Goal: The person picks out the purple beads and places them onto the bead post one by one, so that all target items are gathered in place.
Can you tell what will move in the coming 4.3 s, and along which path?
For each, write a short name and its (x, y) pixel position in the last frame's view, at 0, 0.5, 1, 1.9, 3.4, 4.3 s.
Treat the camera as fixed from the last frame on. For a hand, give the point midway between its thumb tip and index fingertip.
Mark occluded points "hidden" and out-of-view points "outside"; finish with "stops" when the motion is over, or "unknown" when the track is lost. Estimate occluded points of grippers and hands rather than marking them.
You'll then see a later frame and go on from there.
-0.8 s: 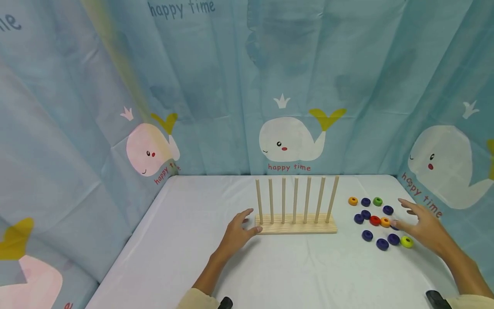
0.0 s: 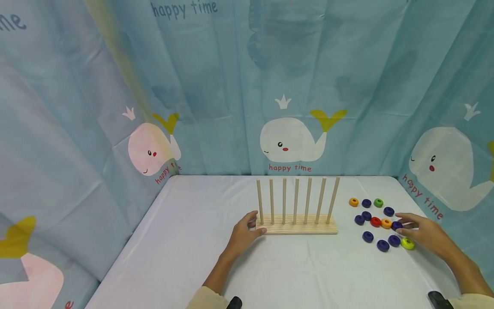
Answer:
purple bead: (397, 226) (397, 226) (399, 221) (377, 203) (343, 194) (318, 184)
right hand: (395, 227) (396, 229) (397, 224) (374, 205) (342, 196) (316, 187)

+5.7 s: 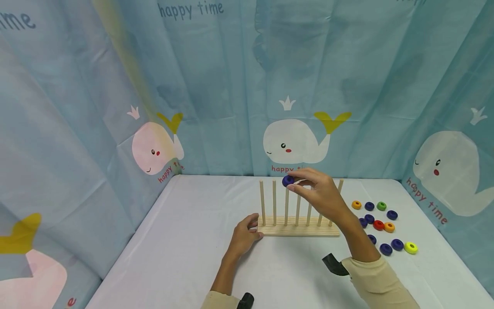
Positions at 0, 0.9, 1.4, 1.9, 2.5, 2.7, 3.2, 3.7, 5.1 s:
purple bead: (288, 181) (274, 180) (268, 182) (265, 180) (263, 179) (264, 223) stops
right hand: (285, 183) (270, 182) (264, 183) (261, 182) (257, 181) (258, 180) (267, 178) (287, 179) (350, 183)

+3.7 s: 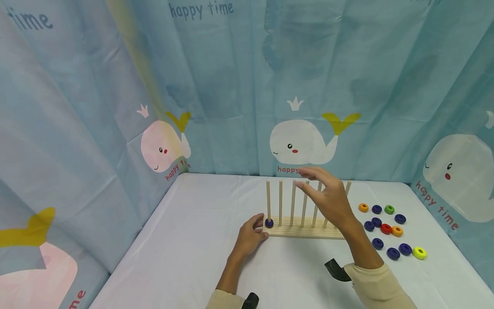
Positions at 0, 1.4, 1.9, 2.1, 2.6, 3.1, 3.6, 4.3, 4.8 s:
right hand: (294, 179) (358, 186) (372, 186) (381, 185) (394, 189) (412, 197) (411, 207) (403, 214) (401, 215)

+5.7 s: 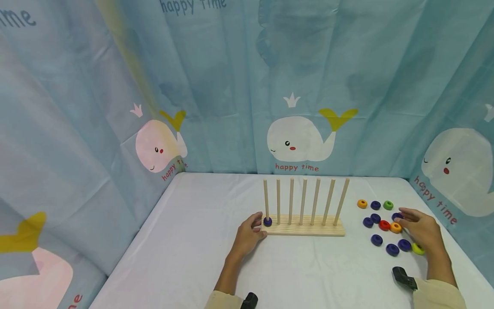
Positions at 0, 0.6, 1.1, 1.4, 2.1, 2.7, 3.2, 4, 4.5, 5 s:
purple bead: (398, 216) (388, 205) (382, 196) (376, 192) (370, 184) (365, 183) (357, 177) (327, 174) (312, 175) (298, 174)
right hand: (400, 217) (389, 204) (381, 196) (376, 191) (371, 186) (365, 185) (357, 180) (327, 177) (311, 177) (296, 177)

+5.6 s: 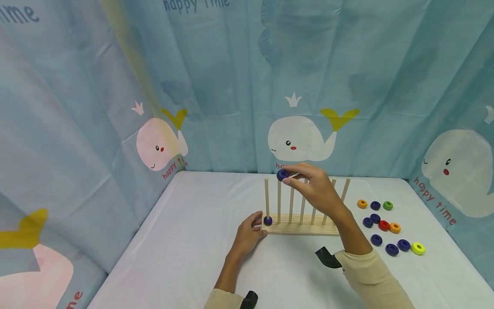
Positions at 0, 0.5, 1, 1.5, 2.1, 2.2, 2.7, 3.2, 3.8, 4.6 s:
purple bead: (283, 175) (272, 178) (268, 178) (267, 177) (268, 217) stops
right hand: (280, 177) (269, 179) (264, 180) (263, 178) (267, 179) (268, 178) (289, 174) (318, 178) (352, 192) (384, 209)

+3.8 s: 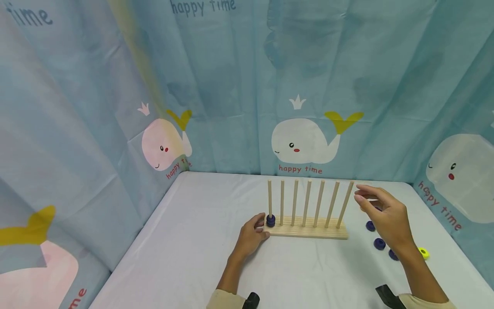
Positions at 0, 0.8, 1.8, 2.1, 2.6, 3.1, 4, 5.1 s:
purple bead: (408, 249) (408, 249) (408, 249) (408, 249) (408, 249) (408, 249) (408, 247) (394, 228)
right hand: (356, 194) (388, 212) (394, 222) (398, 228) (401, 234) (402, 243) (402, 250) (389, 229)

